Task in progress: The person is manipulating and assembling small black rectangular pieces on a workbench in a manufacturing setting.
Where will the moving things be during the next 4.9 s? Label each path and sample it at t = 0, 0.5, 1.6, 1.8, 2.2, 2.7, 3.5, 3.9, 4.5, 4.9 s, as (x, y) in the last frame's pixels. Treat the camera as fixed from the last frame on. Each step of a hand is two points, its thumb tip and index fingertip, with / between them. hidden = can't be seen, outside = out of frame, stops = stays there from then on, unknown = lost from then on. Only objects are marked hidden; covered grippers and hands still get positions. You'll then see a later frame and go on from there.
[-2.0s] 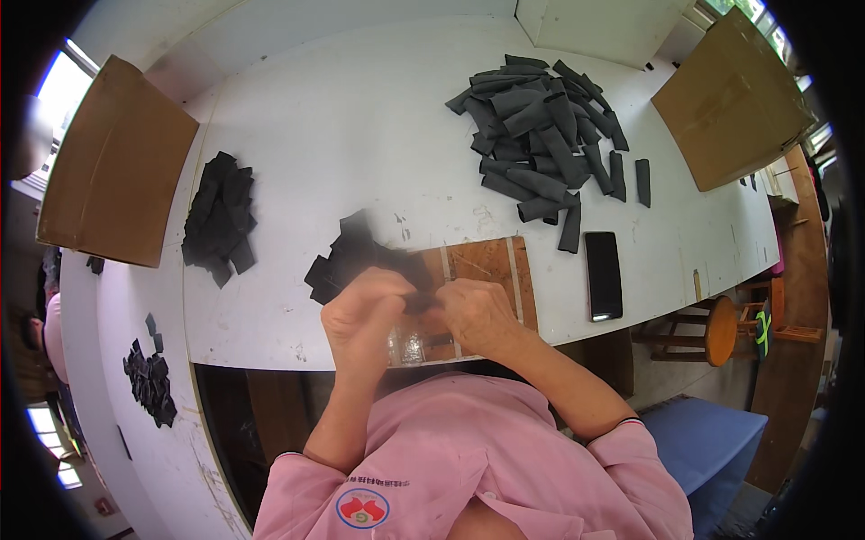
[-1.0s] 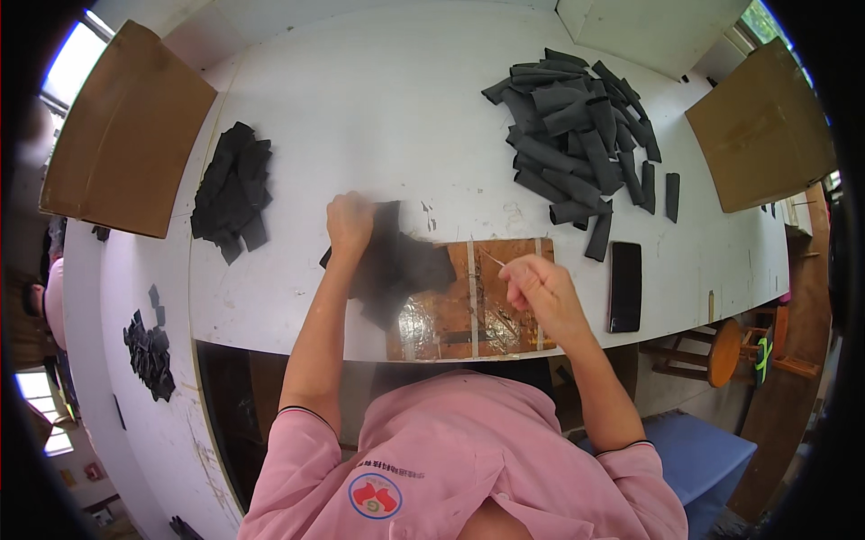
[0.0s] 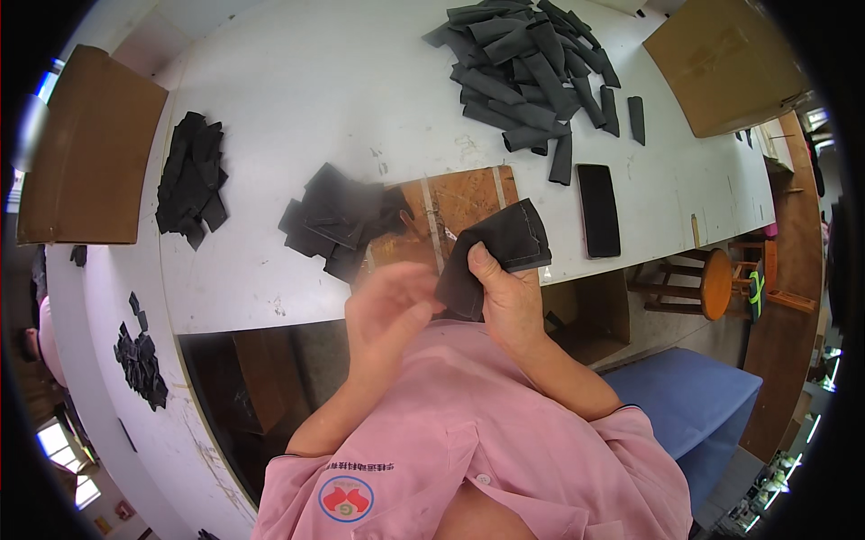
black fabric sleeve: (489, 254) (488, 245) (413, 267) (405, 296) (419, 293) (431, 288) (401, 227) (406, 223) (411, 223) (398, 232)
thin metal pick: hidden hidden hidden (460, 241) (445, 237) (422, 233) hidden hidden hidden hidden
left hand: (430, 306)/(425, 269) (451, 297)/(446, 281) (402, 284)/(393, 267) (399, 294)/(395, 276) (403, 301)/(396, 288) (414, 293)/(411, 280) (363, 216)/(386, 189) (372, 216)/(386, 197) (403, 228)/(391, 195) (377, 240)/(381, 229)
right hand: (473, 250)/(472, 235) (479, 236)/(470, 231) (427, 286)/(429, 269) (421, 299)/(417, 299) (424, 272)/(429, 289) (428, 281)/(436, 274) (412, 192)/(425, 219) (418, 201)/(427, 225) (418, 205)/(421, 217) (419, 247)/(437, 230)

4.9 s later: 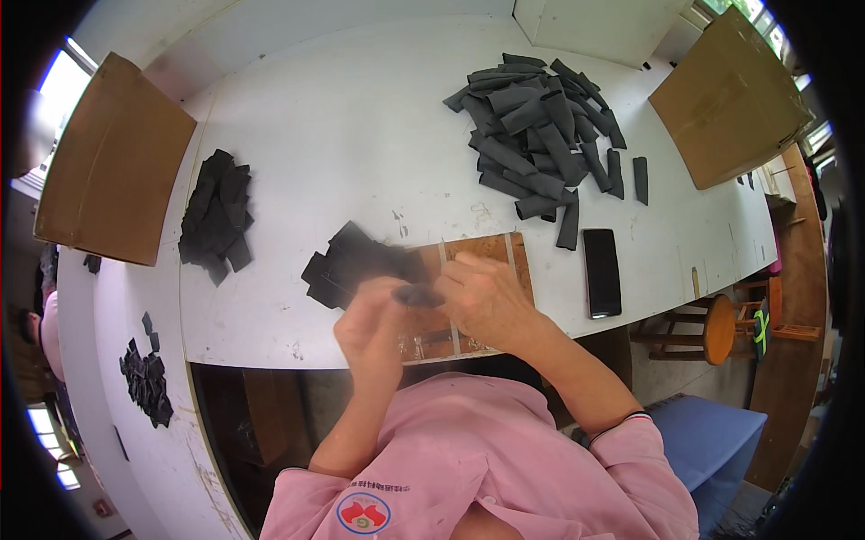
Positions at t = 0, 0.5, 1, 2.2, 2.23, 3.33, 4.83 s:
black fabric sleeve: (418, 296) (439, 285) (444, 291) (521, 122) (521, 124) (521, 147) (521, 147)
black fabric sleeve: hidden hidden hidden hidden hidden (348, 243) (454, 334)
left hand: (402, 305)/(406, 296) (453, 299)/(449, 283) (438, 293)/(433, 272) (359, 254)/(340, 247) (361, 252)/(338, 247) (341, 228)/(336, 225) (436, 330)/(437, 333)
right hand: (436, 311)/(453, 296) (437, 309)/(445, 301) (433, 304)/(448, 301) (483, 185)/(476, 217) (497, 172)/(481, 198) (446, 343)/(453, 346) (472, 333)/(468, 326)

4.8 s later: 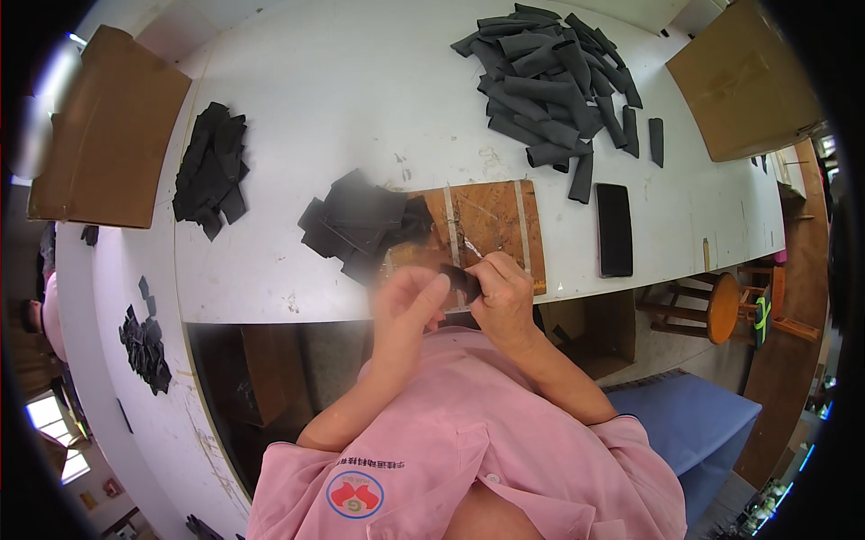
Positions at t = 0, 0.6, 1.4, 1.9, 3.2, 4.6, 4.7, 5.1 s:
black fabric sleeve: (458, 285) (444, 285) (432, 246) (428, 249) (449, 308) (443, 234) (424, 237) (424, 231)
left hand: (439, 280)/(440, 283) (435, 286)/(437, 287) (427, 284)/(418, 273) (428, 284)/(422, 268) (433, 312)/(437, 258) (432, 241)/(433, 222) (416, 245)/(416, 230) (439, 240)/(438, 218)
right hand: (477, 285)/(474, 277) (445, 305)/(456, 282) (458, 282)/(458, 280) (453, 276)/(455, 290) (459, 286)/(452, 295) (448, 212)/(451, 225) (432, 248)/(456, 228) (443, 248)/(455, 239)

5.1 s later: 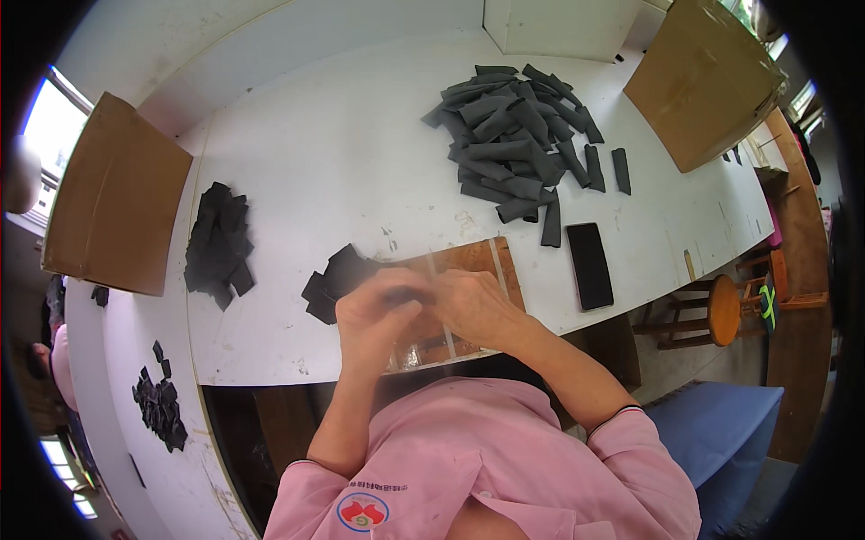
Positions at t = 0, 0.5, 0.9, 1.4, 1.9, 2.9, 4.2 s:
black fabric sleeve: (407, 296) (423, 298) (400, 300) (402, 303) (501, 140) stops
black fabric sleeve: hidden hidden hidden hidden (369, 275) (433, 337) (422, 349)
left hand: (414, 303)/(413, 284) (440, 305)/(433, 297) (361, 297)/(369, 288) (371, 296)/(381, 296) (362, 272)/(362, 267) (413, 349)/(413, 347) (421, 354)/(417, 341)
right hand: (426, 309)/(436, 299) (423, 317)/(431, 309) (428, 313)/(429, 298) (414, 323)/(435, 317) (458, 290)/(458, 313) (447, 339)/(448, 337) (435, 344)/(434, 351)

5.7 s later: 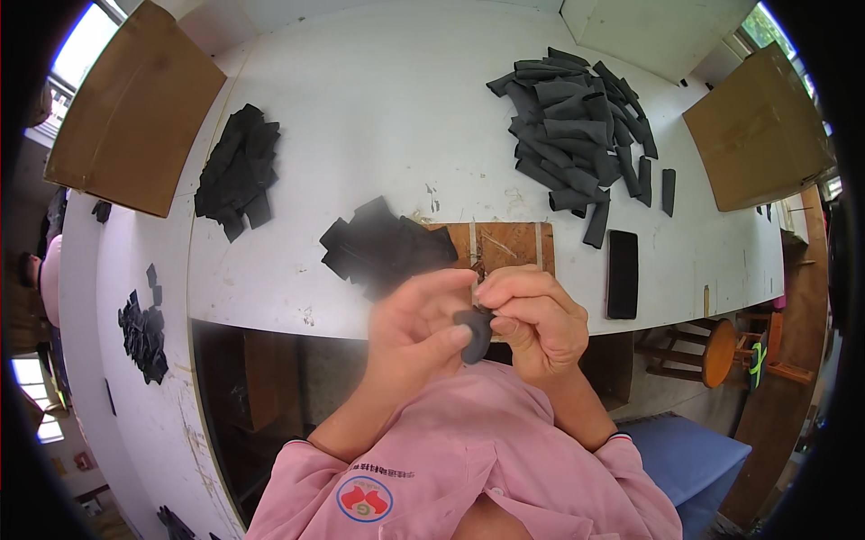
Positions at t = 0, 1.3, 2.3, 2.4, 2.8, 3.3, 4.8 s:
black fabric sleeve: (472, 333) (466, 275) (480, 276) (477, 276) (438, 268) (442, 263) hidden
left hand: (467, 340)/(474, 280) (461, 268)/(455, 239) (494, 283)/(491, 273) (493, 286)/(493, 270) (404, 260)/(418, 255) (426, 255)/(437, 245) (436, 307)/(434, 306)
right hand: (487, 313)/(496, 311) (474, 262)/(478, 271) (467, 298)/(474, 282) (466, 293)/(473, 277) (463, 294)/(486, 287) (464, 296)/(489, 290) (466, 322)/(465, 327)

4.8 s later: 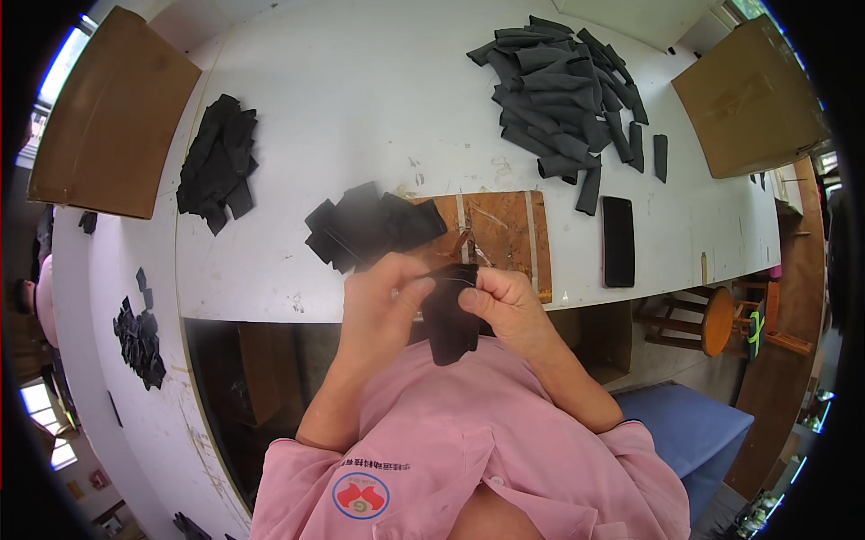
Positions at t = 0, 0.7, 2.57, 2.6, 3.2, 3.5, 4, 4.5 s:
black fabric sleeve: (450, 310) (510, 265) (448, 295) (451, 294) (457, 273) (443, 228) (455, 245) (448, 242)
thin metal pick: (482, 255) hidden hidden hidden hidden hidden (482, 207) hidden
left hand: (425, 283)/(423, 282) (483, 333)/(475, 309) (442, 294)/(437, 279) (438, 287)/(433, 277) (402, 240)/(457, 212) (415, 225)/(423, 199) (425, 234)/(443, 209) (431, 236)/(427, 238)
right hand: (457, 297)/(457, 302) (526, 252)/(506, 265) (458, 289)/(465, 291) (458, 292)/(467, 292) (482, 218)/(487, 247) (459, 208)/(466, 238) (489, 229)/(489, 235) (472, 253)/(474, 244)

